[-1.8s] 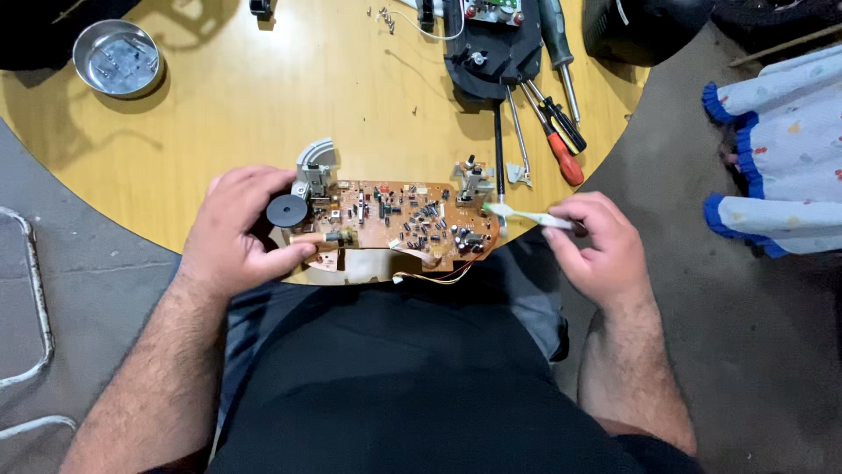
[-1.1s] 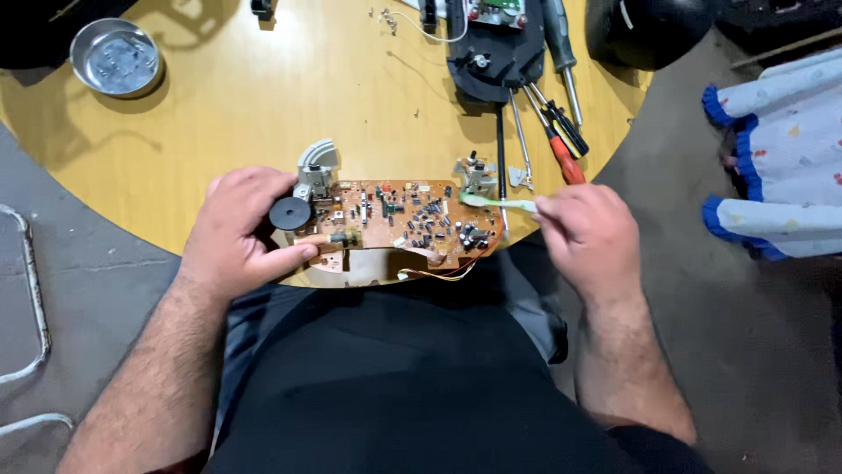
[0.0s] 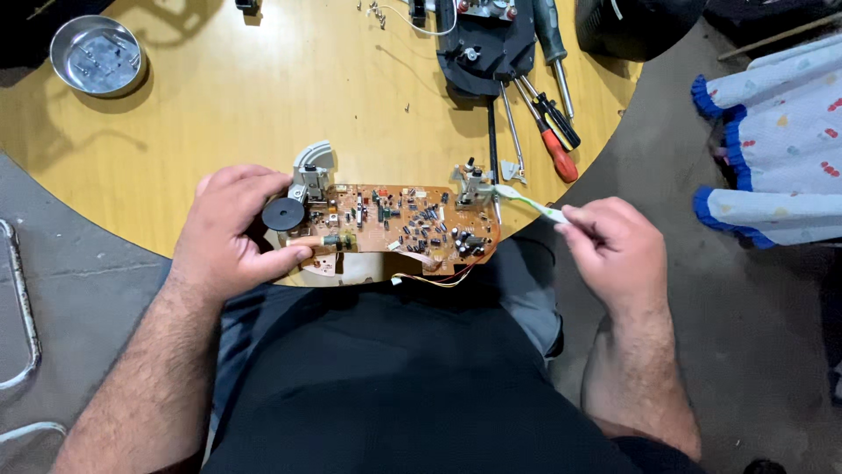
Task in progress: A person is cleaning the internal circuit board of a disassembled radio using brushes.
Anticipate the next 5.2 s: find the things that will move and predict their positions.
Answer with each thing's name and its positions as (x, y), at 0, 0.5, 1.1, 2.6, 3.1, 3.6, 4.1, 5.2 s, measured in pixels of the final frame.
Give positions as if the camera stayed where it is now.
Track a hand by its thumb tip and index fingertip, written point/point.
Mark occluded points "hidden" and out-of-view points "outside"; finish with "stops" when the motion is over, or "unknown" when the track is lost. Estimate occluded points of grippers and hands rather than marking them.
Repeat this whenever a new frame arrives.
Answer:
green and white toothbrush: (547, 211) (529, 227) (502, 228) (532, 225) (556, 223) (480, 252) (543, 226) (500, 172)
left hand: (314, 249)/(291, 181) (315, 250)/(291, 180) (323, 255)/(291, 188) (322, 257)/(294, 188) (321, 256)/(294, 187) (306, 262)/(278, 185) (256, 247)/(271, 180) (269, 248)/(261, 220)
right hand: (561, 224)/(561, 216) (543, 237)/(538, 228) (513, 251)/(507, 230) (554, 243)/(541, 233) (575, 243)/(566, 224) (482, 249)/(480, 228) (519, 227)/(523, 226) (481, 201)/(489, 178)

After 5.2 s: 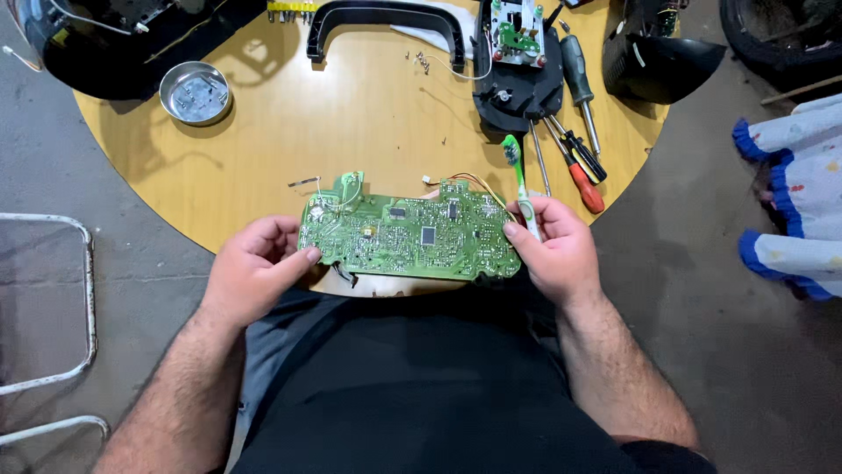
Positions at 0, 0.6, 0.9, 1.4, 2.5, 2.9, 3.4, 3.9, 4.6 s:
green and white toothbrush: (524, 198) (533, 192) (545, 188) (530, 169) (586, 235) (579, 263) (535, 270) (553, 263) (533, 285)
left hand: (313, 255)/(309, 230) (336, 292)/(308, 195) (339, 286)/(306, 179) (354, 292)/(330, 198) (354, 287)/(326, 193) (356, 286)/(328, 189) (354, 295)/(324, 188) (355, 287)/(325, 189) (349, 281)/(318, 185)
right hand: (506, 223)/(514, 203) (509, 228)/(517, 206) (521, 215)/(530, 196) (495, 203)/(511, 193) (570, 251)/(574, 240) (575, 277)/(567, 258) (554, 281)/(544, 268) (564, 279)/(561, 267) (541, 301)/(545, 294)

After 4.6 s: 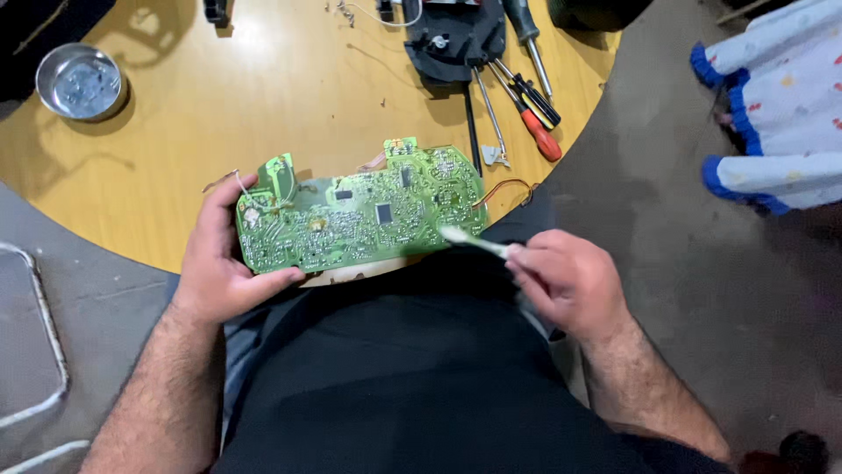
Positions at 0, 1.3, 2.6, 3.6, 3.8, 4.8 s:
green and white toothbrush: (497, 249) (518, 232) (526, 232) (504, 221) (520, 206) (470, 244)
left hand: (302, 274)/(247, 174) (297, 280)/(230, 175) (300, 282)/(234, 178) stops
right hand: (507, 265)/(510, 256) (527, 247)/(530, 241) (535, 247)/(537, 241) (508, 240)/(511, 241) (533, 219)/(533, 226) (484, 259)/(487, 259)

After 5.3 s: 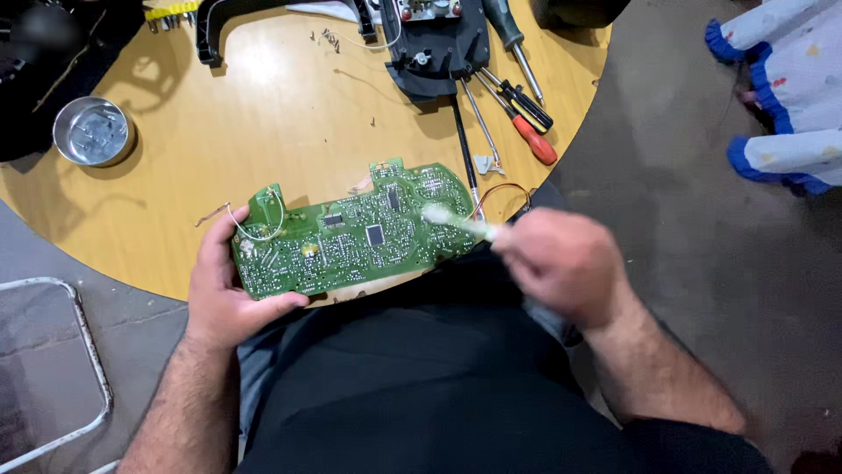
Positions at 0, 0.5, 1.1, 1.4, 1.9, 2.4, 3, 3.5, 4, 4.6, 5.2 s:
green and white toothbrush: (483, 230) (507, 199) (490, 199) (518, 170) (526, 198) (534, 201) (493, 222) (509, 160) (495, 195) (477, 191) (462, 216)
right hand: (490, 247)/(502, 246) (520, 215)/(532, 222) (499, 215)/(519, 229) (528, 187)/(535, 186) (549, 201)/(532, 198) (550, 208)/(543, 191) (500, 214)/(513, 205) (517, 152)/(526, 152) (494, 195)/(508, 184) (486, 188)/(500, 184) (464, 212)/(483, 205)

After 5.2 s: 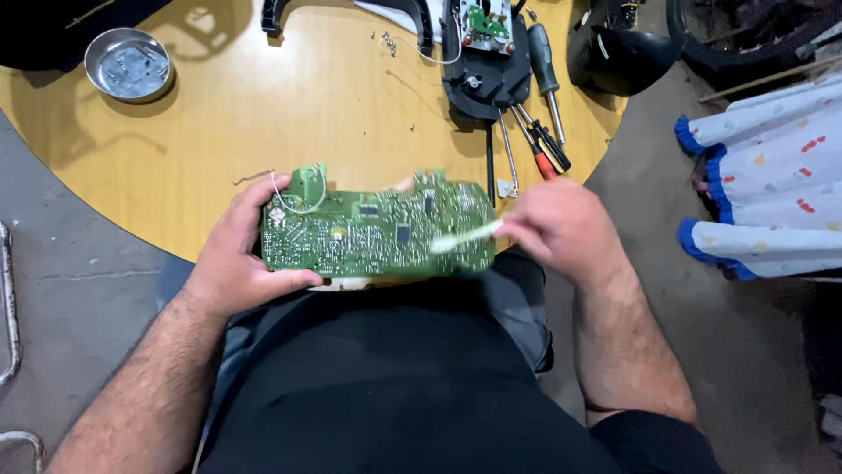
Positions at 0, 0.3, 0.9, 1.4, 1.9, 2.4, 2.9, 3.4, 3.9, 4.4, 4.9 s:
green and white toothbrush: (488, 230) (497, 214) (511, 197) (504, 224) (534, 185) (495, 217) (497, 199) (512, 174) (484, 205) (481, 195) (580, 181)
right hand: (493, 227)/(509, 225) (503, 209)/(515, 216) (517, 178)/(525, 192) (495, 219)/(516, 207) (528, 171)/(556, 168) (487, 207)/(513, 196) (485, 194)/(517, 186) (500, 160)/(525, 164) (479, 188)/(501, 188) (476, 183)/(500, 181) (591, 187)/(589, 170)

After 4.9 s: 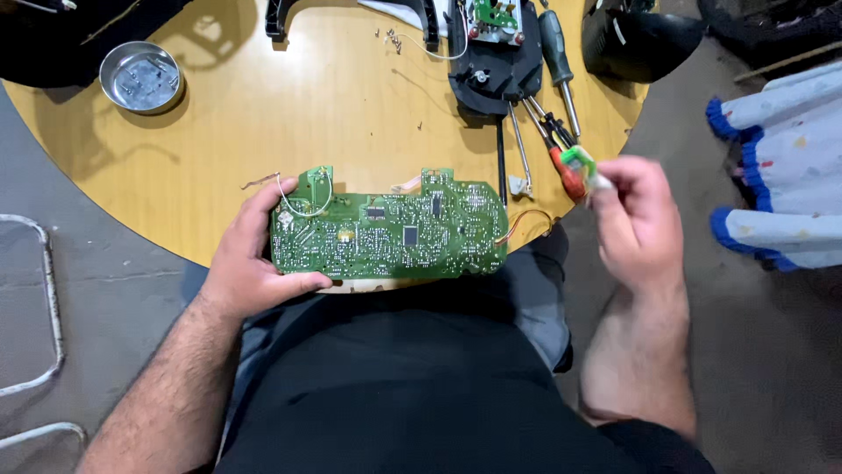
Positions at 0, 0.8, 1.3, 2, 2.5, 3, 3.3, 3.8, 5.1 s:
radio circuit board: (389, 234) (386, 219) stops
green and white toothbrush: (592, 175) (462, 266) (450, 295) (476, 296) (476, 274) (465, 275) (438, 273) (467, 271) (499, 268)
right hand: (604, 182)/(601, 163) (482, 300)/(474, 274) (484, 320)/(458, 294) (499, 318)/(484, 303) (496, 300)/(483, 285) (482, 296)/(472, 290) (465, 289)/(445, 281) (485, 291)/(474, 285) (520, 296)/(508, 281)

